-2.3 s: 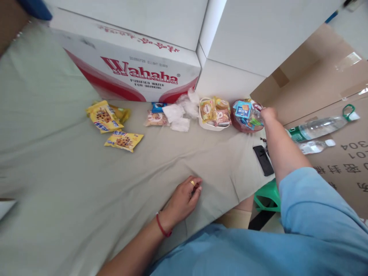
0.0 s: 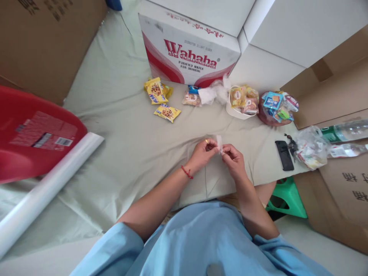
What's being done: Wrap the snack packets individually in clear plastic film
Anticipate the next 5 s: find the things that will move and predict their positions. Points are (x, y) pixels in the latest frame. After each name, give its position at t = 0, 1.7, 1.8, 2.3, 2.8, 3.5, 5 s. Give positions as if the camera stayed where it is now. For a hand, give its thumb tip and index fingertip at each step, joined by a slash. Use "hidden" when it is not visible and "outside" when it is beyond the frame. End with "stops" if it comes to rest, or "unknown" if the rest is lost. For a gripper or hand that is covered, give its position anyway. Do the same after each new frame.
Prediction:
clear plastic film sheet: (219, 144) (229, 146) (229, 146) (228, 141) (229, 143) (232, 134) (227, 137)
left hand: (222, 146)/(216, 147) (219, 148)/(216, 150) (220, 147)/(215, 150) (212, 139)/(212, 140) (212, 136)/(203, 142) (221, 149)/(211, 149) (215, 139)/(211, 141)

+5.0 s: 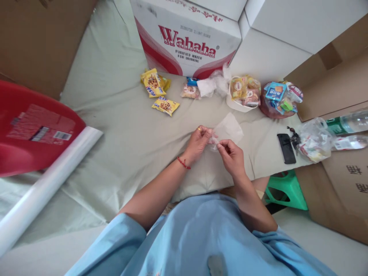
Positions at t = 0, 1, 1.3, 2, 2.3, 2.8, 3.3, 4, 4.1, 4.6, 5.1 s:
clear plastic film sheet: (227, 130) (218, 141) (220, 136) (228, 131) (224, 133) (213, 138) (203, 137) (203, 138) (205, 137) (203, 142) (198, 151)
left hand: (214, 131)/(210, 134) (212, 132)/(206, 135) (207, 128)/(201, 132) (219, 142)/(208, 131) (200, 129)/(200, 133) (188, 132)/(182, 137) (184, 138)/(175, 133) (198, 145)/(180, 133) (192, 143)/(177, 129) (184, 139)/(180, 150) (165, 147)/(157, 150)
right hand: (217, 145)/(217, 146) (232, 135)/(232, 137) (222, 144)/(230, 133) (235, 136)/(237, 141) (245, 138)/(247, 141) (242, 142)/(240, 143) (221, 137)/(223, 132) (222, 147)/(222, 139) (223, 150)/(223, 141) (225, 154)/(226, 145) (225, 177)/(222, 173)

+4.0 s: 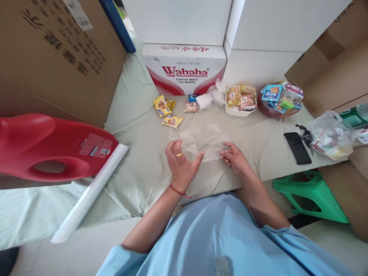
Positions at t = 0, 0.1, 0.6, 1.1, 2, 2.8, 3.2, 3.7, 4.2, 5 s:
clear plastic film sheet: (202, 144) (205, 144) (204, 148) (200, 156) (199, 156) (205, 160) stops
golden yellow snack packet: (170, 104) (170, 104) (170, 104) (170, 104) (170, 104) (170, 104) (170, 104) (174, 95) (204, 148) (207, 151)
left hand: (197, 151)/(180, 142) (193, 149)/(179, 139) (186, 147)/(184, 156) (170, 154)/(165, 157) (178, 150)/(175, 143) (189, 153)/(190, 142) (188, 154)/(189, 142) (188, 154)/(188, 142) (188, 154)/(189, 142) (183, 158)/(182, 144)
right hand: (220, 151)/(222, 144) (221, 154)/(223, 146) (224, 157)/(226, 149) (224, 178)/(224, 175) (223, 168)/(221, 156) (216, 150)/(214, 142) (194, 115)/(191, 114) (180, 101)/(179, 98) (219, 159)/(211, 157) (220, 161)/(217, 148)

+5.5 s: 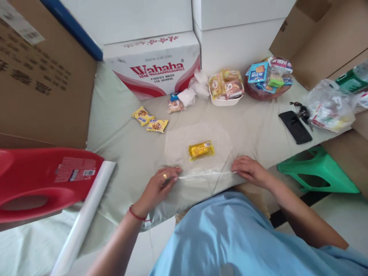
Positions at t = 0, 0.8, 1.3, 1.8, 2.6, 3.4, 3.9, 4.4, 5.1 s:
clear plastic film sheet: (199, 152) (194, 142) (196, 141) (200, 142) (205, 146) (203, 146) (206, 142) (204, 144) (190, 145)
golden yellow snack packet: (201, 150) (201, 150) (204, 149) (205, 149) (199, 149) (198, 149) (199, 144) (199, 144) (190, 145)
left hand: (175, 178)/(178, 178) (158, 138)/(159, 141) (194, 152)/(200, 148) (194, 153)/(201, 148) (178, 136)/(172, 134) (180, 149)/(174, 154) (198, 153)/(202, 148) (201, 155)/(206, 145) (190, 171)/(197, 167)
right hand: (235, 172)/(229, 173) (197, 152)/(190, 150) (200, 132)/(198, 133) (195, 132)/(195, 133) (198, 159)/(191, 159) (198, 163)/(189, 159) (204, 167)/(194, 162) (217, 145)/(217, 143) (182, 155)/(188, 143)

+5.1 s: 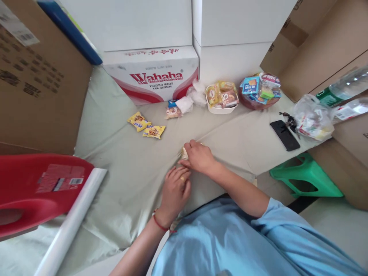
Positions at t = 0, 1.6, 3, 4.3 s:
clear plastic film sheet: (187, 152) (228, 90) stops
golden yellow snack packet: (187, 152) (228, 90) stops
clear plastic film sheet: (184, 104) (184, 104) (185, 104) (192, 145)
left hand: (187, 178)/(194, 174) (205, 154)/(204, 151) (193, 155)/(195, 147) (194, 147)/(191, 146)
right hand: (179, 162)/(186, 150) (231, 78)/(233, 79) (190, 103)/(188, 103) (203, 155)/(203, 155)

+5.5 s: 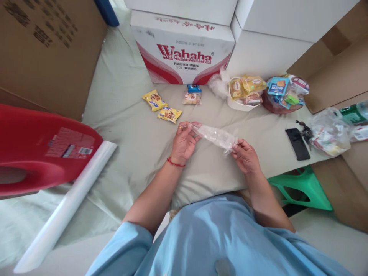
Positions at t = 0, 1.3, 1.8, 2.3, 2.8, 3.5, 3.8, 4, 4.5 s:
clear plastic film sheet: (215, 136) (217, 140) (212, 144) (209, 157) (205, 152) (208, 150) (207, 150) (207, 152) (207, 154)
left hand: (193, 125)/(188, 127) (207, 136)/(201, 130) (190, 142)/(183, 144) (181, 164)/(183, 159) (192, 163)/(189, 148) (192, 162)/(189, 147) (184, 159)/(182, 148) (186, 151)/(189, 141) (188, 149)/(186, 135)
right hand: (233, 146)/(235, 143) (236, 142)/(235, 144) (239, 152)/(239, 161) (256, 147)/(254, 156) (245, 136)/(241, 135) (223, 122)/(227, 123) (231, 118)/(229, 119) (223, 122)/(223, 122) (228, 120)/(226, 122)

